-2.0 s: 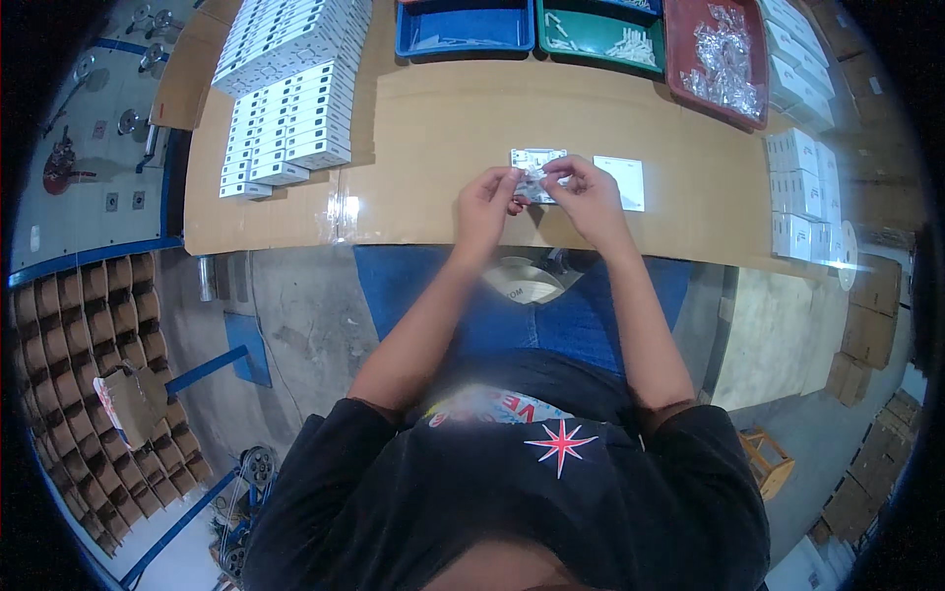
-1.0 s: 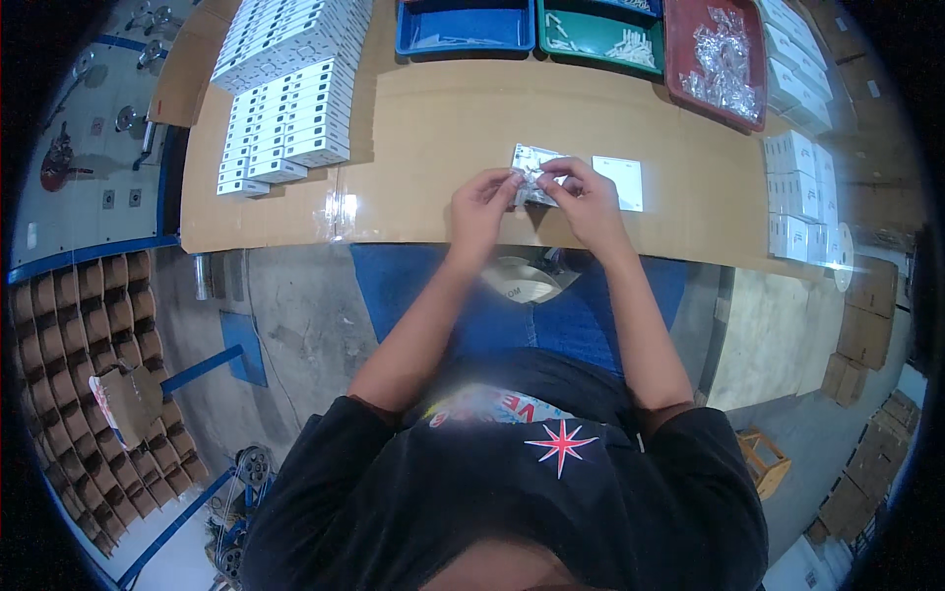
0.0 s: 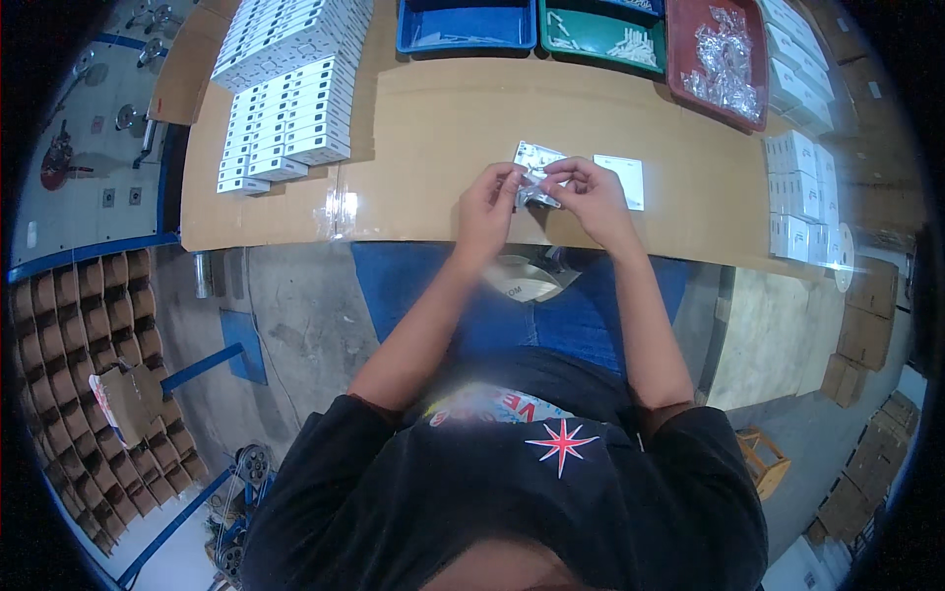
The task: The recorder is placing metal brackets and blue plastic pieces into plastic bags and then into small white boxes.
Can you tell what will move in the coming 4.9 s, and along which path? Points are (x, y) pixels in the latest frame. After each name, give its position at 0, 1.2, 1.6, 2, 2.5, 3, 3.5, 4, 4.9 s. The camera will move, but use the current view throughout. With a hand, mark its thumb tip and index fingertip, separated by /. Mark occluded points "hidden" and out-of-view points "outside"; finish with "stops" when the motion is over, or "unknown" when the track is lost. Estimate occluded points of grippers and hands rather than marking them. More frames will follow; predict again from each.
left hand: (519, 176)/(522, 173) (526, 182)/(530, 171) (519, 181)/(512, 160) (523, 183)/(527, 163) (530, 185)/(529, 174) (532, 179)/(524, 173) (531, 179)/(523, 175) (520, 175)/(517, 162) (544, 201)/(535, 178)
right hand: (546, 188)/(546, 175) (551, 187)/(553, 187) (555, 166)/(551, 159) (553, 181)/(550, 175) (551, 188)/(548, 181) (557, 185)/(559, 184) (562, 189)/(560, 183) (564, 184)/(562, 175) (564, 184)/(568, 181)

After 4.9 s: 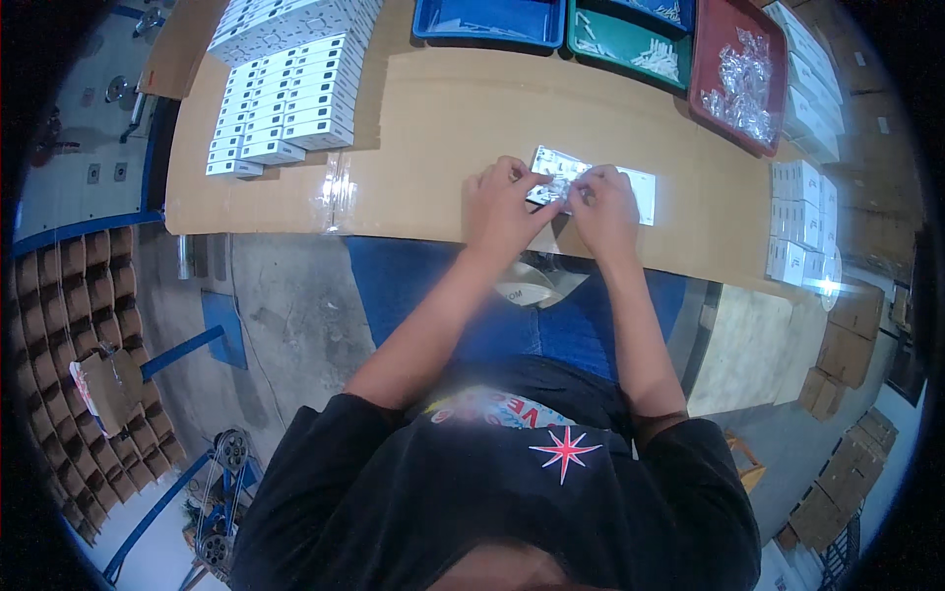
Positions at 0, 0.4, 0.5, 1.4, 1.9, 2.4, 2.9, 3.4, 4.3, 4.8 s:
blue plastic piece: hidden hidden hidden outside outside (565, 148) (545, 157) stops
left hand: (553, 206)/(547, 181) (554, 216)/(551, 181) (554, 217)/(551, 181) (559, 210)/(541, 158) (556, 216)/(539, 161) (552, 212)/(538, 155) (553, 212)/(538, 154) (551, 212)/(538, 158) (547, 212)/(532, 150) (552, 211)/(537, 150)
right hand: (575, 190)/(579, 187) (582, 161)/(588, 159) (579, 121)/(586, 121) outside (525, 11)/outside (564, 161)/(568, 136) (548, 169)/(546, 148) (550, 169)/(547, 148) (552, 182)/(546, 157) (630, 195)/(652, 192)

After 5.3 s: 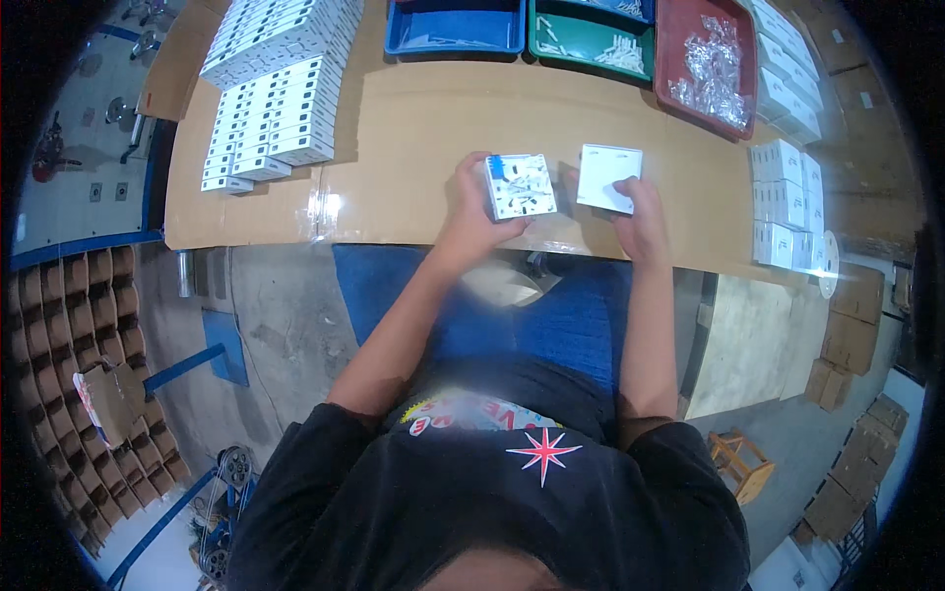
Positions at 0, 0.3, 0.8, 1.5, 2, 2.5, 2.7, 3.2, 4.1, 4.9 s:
small white box base: (520, 186) (524, 179) (513, 187) (509, 189) (511, 183) (524, 193) (518, 195) (506, 198) (500, 201) (495, 203)
white box lid: (608, 177) (590, 175) (533, 173) (517, 177) (511, 177) (524, 193) (518, 195) (506, 201) (500, 205) (495, 208)
left hand: (523, 217)/(488, 154) (528, 213)/(493, 150) (479, 160)/(517, 152) (488, 165)/(511, 152) (489, 165)/(501, 153) (505, 172)/(515, 171) (502, 173)/(510, 177) (456, 168)/(498, 160) (478, 180)/(480, 191) (471, 180)/(477, 196)
right hand: (615, 175)/(608, 158) (596, 156)/(577, 143) (518, 173)/(548, 145) (488, 189)/(536, 147) (518, 181)/(529, 153) (540, 170)/(529, 182) (536, 173)/(527, 183) (531, 181)/(518, 185) (517, 191)/(511, 191) (509, 196)/(508, 195)

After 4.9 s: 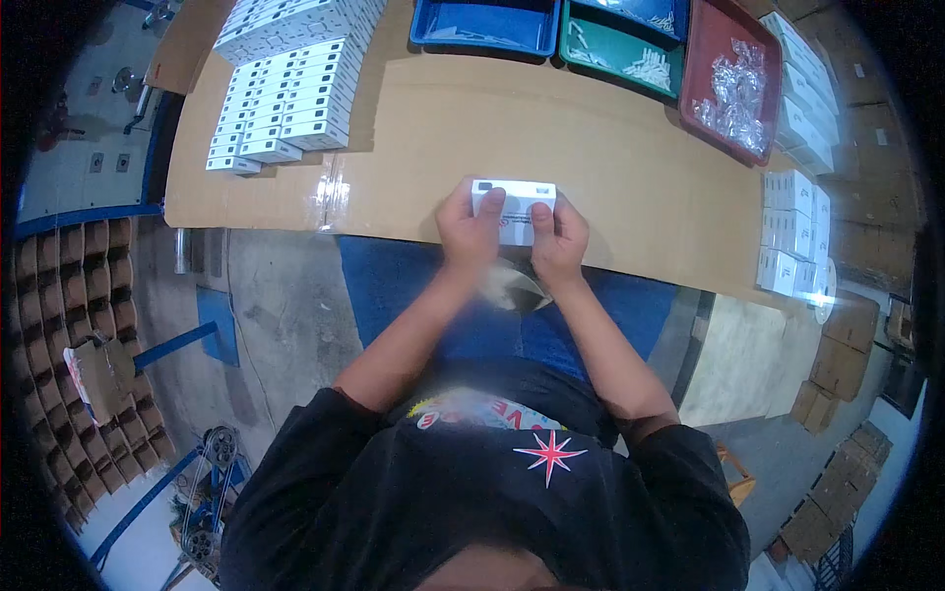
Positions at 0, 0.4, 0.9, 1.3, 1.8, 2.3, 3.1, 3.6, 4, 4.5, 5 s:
small white box base: (514, 210) (499, 197) (510, 176) (541, 158) (340, 47) (269, 33) (254, 37) (255, 40) hidden hidden hidden
white box lid: (514, 214) (500, 198) (510, 176) (541, 158) (340, 47) (269, 33) (254, 37) (255, 40) hidden hidden hidden
left hand: (492, 185)/(496, 200) (474, 160)/(480, 181) (508, 177)/(497, 163) (511, 226)/(511, 205) (542, 264)/(537, 285) (546, 251)/(546, 280) (551, 252)/(552, 279) (548, 251)/(549, 280) (538, 278)/(539, 298) (509, 293)/(504, 298) (501, 280)/(498, 287)
right hand: (528, 203)/(526, 201) (501, 220)/(502, 208) (513, 211)/(540, 172) (541, 176)/(550, 157) (349, 57)/(366, 26) (278, 43)/(273, 25) (255, 52)/(250, 36) (261, 55)/(252, 35) (497, 132)/(497, 125) (734, 249)/(742, 245) (754, 277)/(776, 277)

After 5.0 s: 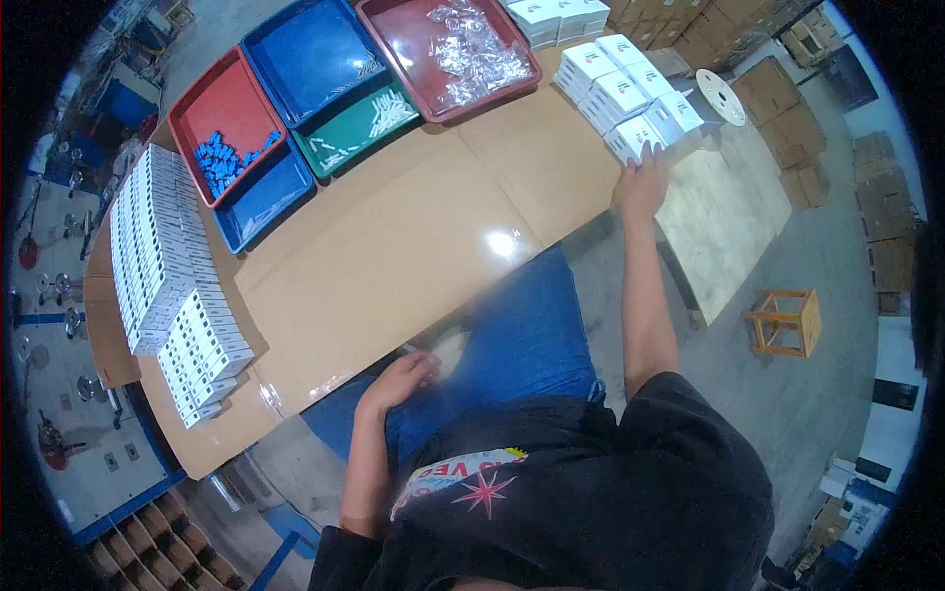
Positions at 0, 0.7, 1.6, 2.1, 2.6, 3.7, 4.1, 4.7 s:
small white box base: (633, 146) (528, 160) (382, 299) (405, 334) (414, 343) (414, 321) (387, 305) (382, 297)
white box lid: (636, 139) (527, 158) (387, 293) (412, 330) (421, 339) (415, 327) (432, 264) (430, 258)
left hand: (430, 360)/(438, 364) (427, 319)/(444, 313) (375, 285)/(388, 255) (393, 288)/(427, 285) (411, 292)/(436, 290) (391, 287)/(425, 282) (378, 289)/(389, 270) (418, 310)/(351, 276)
right hand: (632, 162)/(648, 142) (538, 189)/(544, 160) (411, 319)/(391, 283) (417, 338)/(399, 326) (418, 343)/(404, 333) (416, 321)/(417, 304) (423, 253)/(447, 244) (440, 266)/(460, 244)

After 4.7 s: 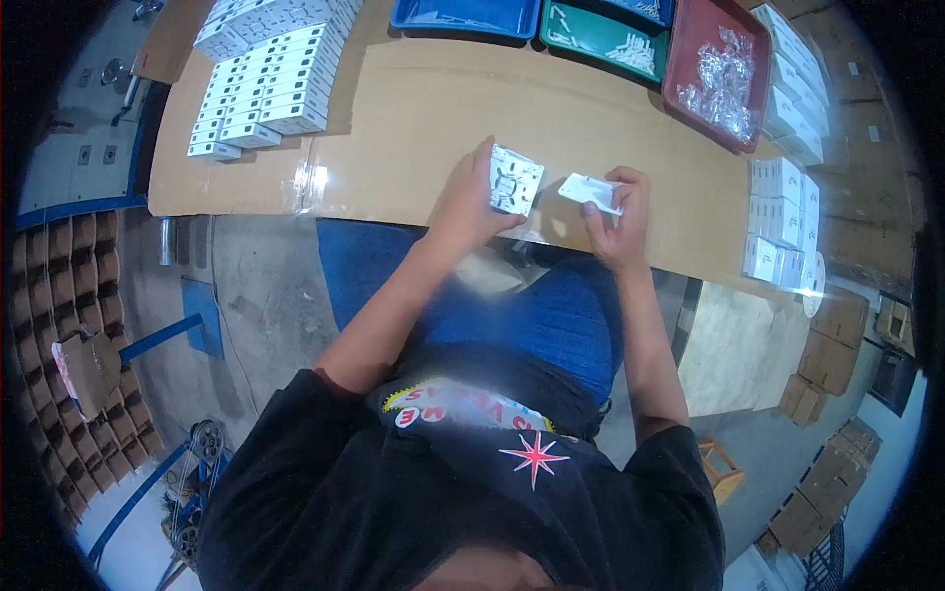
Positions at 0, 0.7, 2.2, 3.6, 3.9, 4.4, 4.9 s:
small clear bag of metal parts: hidden hidden hidden (730, 120) (677, 138) (543, 187) (526, 191)
left hand: (521, 217)/(490, 138) (515, 212)/(478, 139) (478, 168)/(452, 133) (458, 165)/(450, 166) (457, 162)/(450, 160) (531, 191)/(526, 183) (528, 193)/(520, 185)
right hand: (584, 203)/(614, 203) (572, 227)/(594, 194) (623, 187)/(637, 167) (718, 121)/(724, 117) (675, 142)/(676, 137) (560, 184)/(573, 173) (537, 192)/(545, 181)

